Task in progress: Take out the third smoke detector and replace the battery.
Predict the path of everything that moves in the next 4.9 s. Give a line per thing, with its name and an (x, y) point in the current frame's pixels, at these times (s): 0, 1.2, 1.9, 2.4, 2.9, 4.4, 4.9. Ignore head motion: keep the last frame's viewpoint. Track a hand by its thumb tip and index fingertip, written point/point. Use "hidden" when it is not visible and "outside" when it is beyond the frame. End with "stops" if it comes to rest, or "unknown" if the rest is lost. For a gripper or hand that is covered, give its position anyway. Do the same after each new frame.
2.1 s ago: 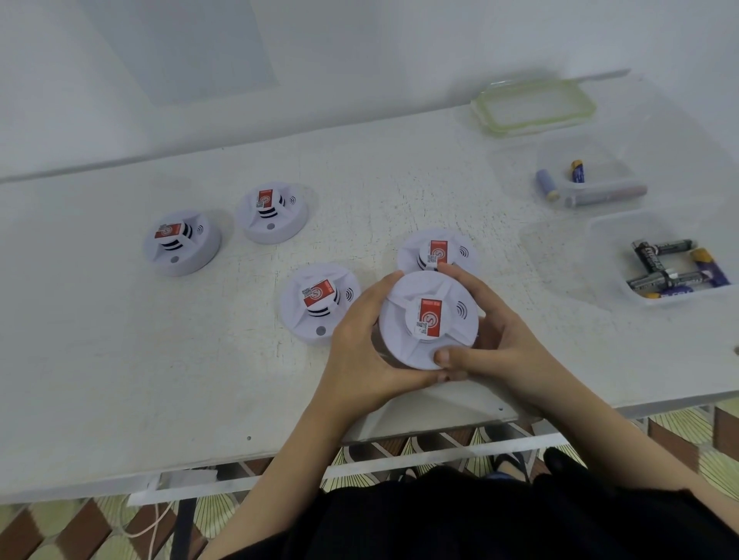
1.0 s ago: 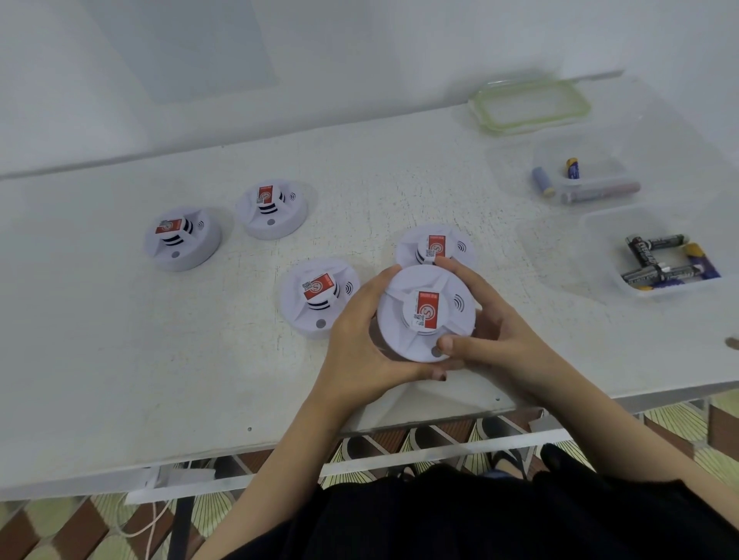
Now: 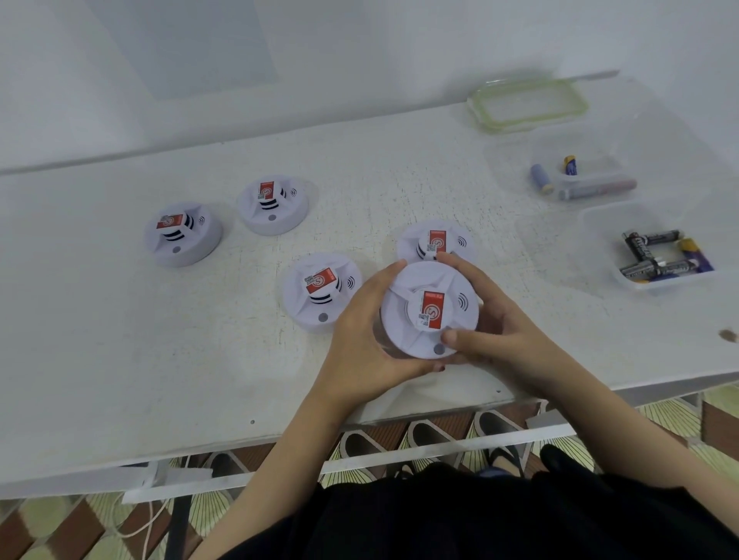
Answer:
white round smoke detector: (430, 309) (431, 313) (431, 314) (432, 315) (432, 316) (429, 276) (400, 146)
left hand: (445, 353)/(402, 267) (449, 357)/(403, 268) (450, 356)/(404, 268) (448, 361)/(402, 271) (449, 358)/(403, 271) (452, 342)/(407, 233) (417, 193)/(382, 135)
right hand: (440, 339)/(435, 261) (446, 326)/(438, 262) (448, 328)/(438, 263) (447, 326)/(439, 262) (449, 327)/(438, 263) (458, 310)/(446, 235) (417, 170)/(411, 130)

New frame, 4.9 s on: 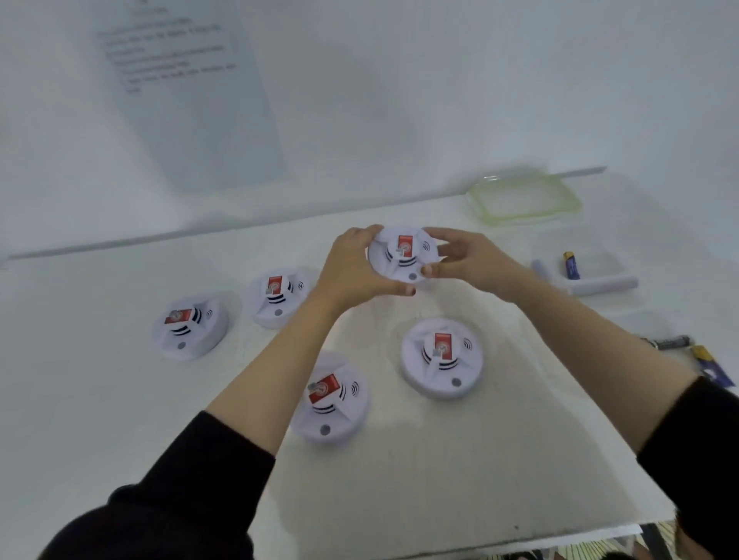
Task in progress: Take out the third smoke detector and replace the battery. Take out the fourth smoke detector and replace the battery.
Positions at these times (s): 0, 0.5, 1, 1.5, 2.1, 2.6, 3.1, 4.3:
white round smoke detector: (403, 254) (400, 269) stops
white round smoke detector: (281, 297) (281, 297) (277, 294) (281, 281) (333, 289) (436, 290) (440, 317) (439, 411)
white plastic mounting plate: hidden hidden hidden (266, 289) (324, 289) (438, 287) (441, 315) (442, 410)
left hand: (421, 294)/(386, 234) (399, 296)/(370, 238) (269, 373)/(264, 353) (277, 344)/(232, 289) (367, 338)/(295, 244) (426, 348)/(394, 259) (468, 367)/(415, 270) (446, 474)/(426, 359)
right hand: (420, 272)/(413, 235) (412, 277)/(415, 248) (281, 326)/(275, 262) (276, 292)/(275, 247) (353, 310)/(339, 228) (444, 330)/(425, 243) (446, 362)/(421, 285) (460, 445)/(420, 371)

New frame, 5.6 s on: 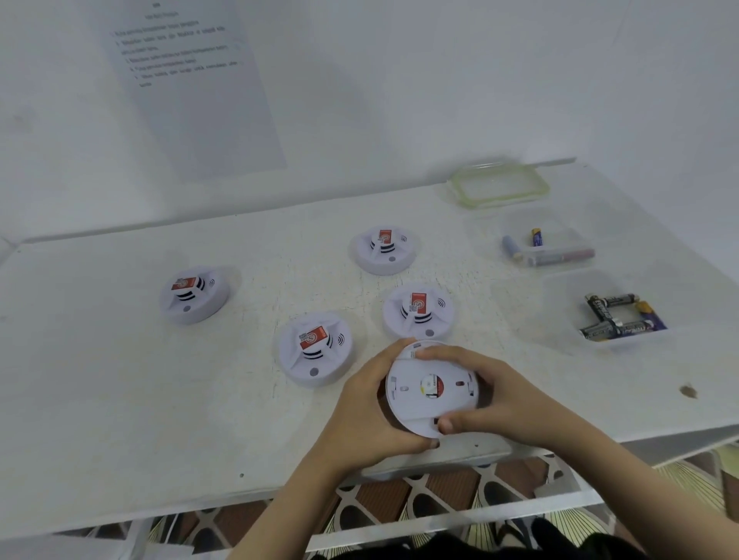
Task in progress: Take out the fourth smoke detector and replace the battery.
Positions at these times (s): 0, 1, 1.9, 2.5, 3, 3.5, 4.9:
white round smoke detector: (431, 388) (432, 391) (433, 385) (432, 383) (419, 375) (407, 342) (582, 270)
white plastic mounting plate: (431, 387) (432, 388) (434, 384) (435, 382) (461, 348) (490, 392) (490, 392)
red AA battery: hidden hidden hidden hidden (447, 382) (431, 336) (599, 267)
red AA battery: hidden hidden hidden hidden (432, 385) (412, 342) (549, 284)
left hand: (435, 434)/(419, 338) (437, 436)/(420, 344) (433, 435)/(418, 339) (432, 435)/(419, 339) (424, 427)/(406, 337) (424, 391)/(392, 307) (591, 311)/(545, 236)
right hand: (435, 424)/(415, 356) (445, 415)/(418, 350) (431, 417)/(396, 352) (433, 412)/(395, 350) (460, 375)/(454, 319) (487, 380)/(474, 327) (613, 275)/(603, 221)

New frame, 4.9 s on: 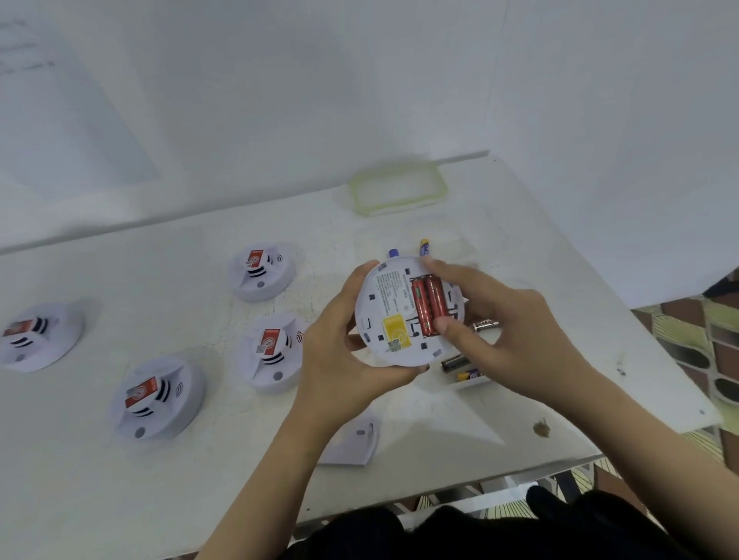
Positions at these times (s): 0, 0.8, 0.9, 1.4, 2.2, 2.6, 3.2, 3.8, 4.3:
white round smoke detector: (409, 312) (430, 296) (427, 290) (426, 282) (448, 297) (440, 293) (388, 261) (368, 230) (374, 227)
red AA battery: (438, 303) (463, 287) (470, 281) (496, 322) stops
red AA battery: (423, 307) (439, 292) (437, 287) (433, 280) (457, 296) (455, 303) (490, 347) (482, 330) (482, 330)
blue and yellow AA battery: (424, 247) (424, 247) (424, 247) (424, 247) (424, 247) (424, 247) (424, 247) (423, 255) (432, 203)
left hand: (424, 356)/(379, 270) (447, 336)/(403, 260) (448, 329)/(406, 253) (442, 330)/(409, 245) (462, 341)/(429, 255) (454, 338)/(423, 257) (416, 304)/(365, 234) (394, 265)/(351, 207) (406, 255)/(354, 202)
right hand: (437, 319)/(420, 259) (474, 286)/(483, 267) (481, 283)/(491, 260) (482, 290)/(473, 247) (482, 316)/(458, 257) (469, 325)/(444, 277) (488, 324)/(480, 330) (434, 248)/(410, 253) (435, 198)/(434, 189)

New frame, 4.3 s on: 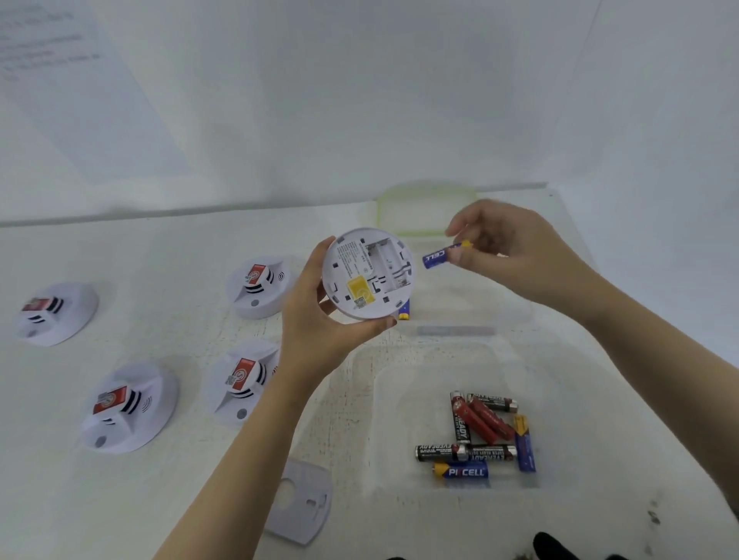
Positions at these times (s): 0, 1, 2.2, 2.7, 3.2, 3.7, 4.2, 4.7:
white round smoke detector: (368, 274) (399, 290) (350, 283) (354, 287) (370, 293) (368, 292) (381, 293) (365, 330)
blue and yellow AA battery: (446, 254) (429, 285) (373, 275) (378, 278) (399, 292) (392, 274) (410, 281) (394, 321)
blue and yellow AA battery: (404, 309) hidden (406, 298) (420, 253) (398, 278) (389, 293) (396, 285) (382, 320)
left hand: (400, 314)/(351, 241) (419, 340)/(371, 249) (376, 326)/(323, 254) (380, 328)/(330, 256) (396, 339)/(349, 257) (393, 341)/(345, 262) (401, 345)/(350, 251) (387, 386)/(336, 282)
right hand: (447, 252)/(447, 241) (423, 269)/(418, 258) (400, 314)/(405, 292) (425, 246)/(420, 229) (398, 282)/(398, 262) (392, 316)/(375, 288) (404, 310)/(409, 218) (383, 343)/(382, 271)

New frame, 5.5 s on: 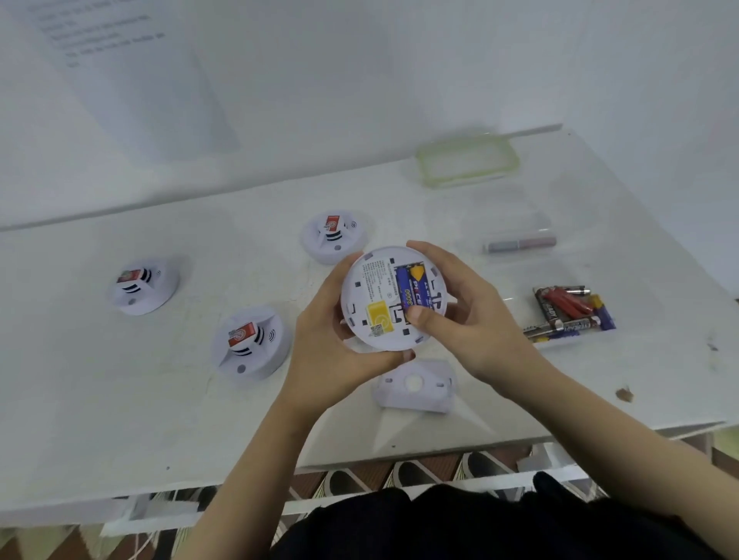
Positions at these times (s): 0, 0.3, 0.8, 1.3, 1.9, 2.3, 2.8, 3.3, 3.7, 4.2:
white round smoke detector: (394, 298) (364, 346) (338, 375) (335, 372) (320, 385) (324, 392) stops
white plastic mounting plate: (415, 384) (415, 384) (415, 384) (415, 384) (420, 381) (427, 368) (345, 393) (342, 388) (337, 389) (342, 384)
blue and yellow AA battery: (420, 286) (389, 333) (362, 369) (360, 362) (342, 381) (347, 391) hidden hidden hidden hidden
blue and yellow AA battery: (405, 291) (375, 340) (348, 371) (346, 368) (330, 382) (335, 391) hidden hidden hidden hidden
left hand: (415, 348)/(381, 265) (379, 402)/(347, 299) (352, 426)/(326, 333) (343, 425)/(320, 337) (338, 448)/(313, 347) (332, 453)/(320, 351) (333, 449)/(322, 352) (332, 451)/(322, 352) (329, 450)/(322, 351) (326, 448)/(323, 351)
right hand: (406, 308)/(405, 250) (381, 350)/(380, 295) (351, 398)/(358, 327) (357, 386)/(349, 329) (396, 414)/(405, 351) (393, 387)/(422, 351) (314, 434)/(325, 365) (322, 426)/(319, 359) (318, 430)/(313, 368) (335, 428)/(324, 360)

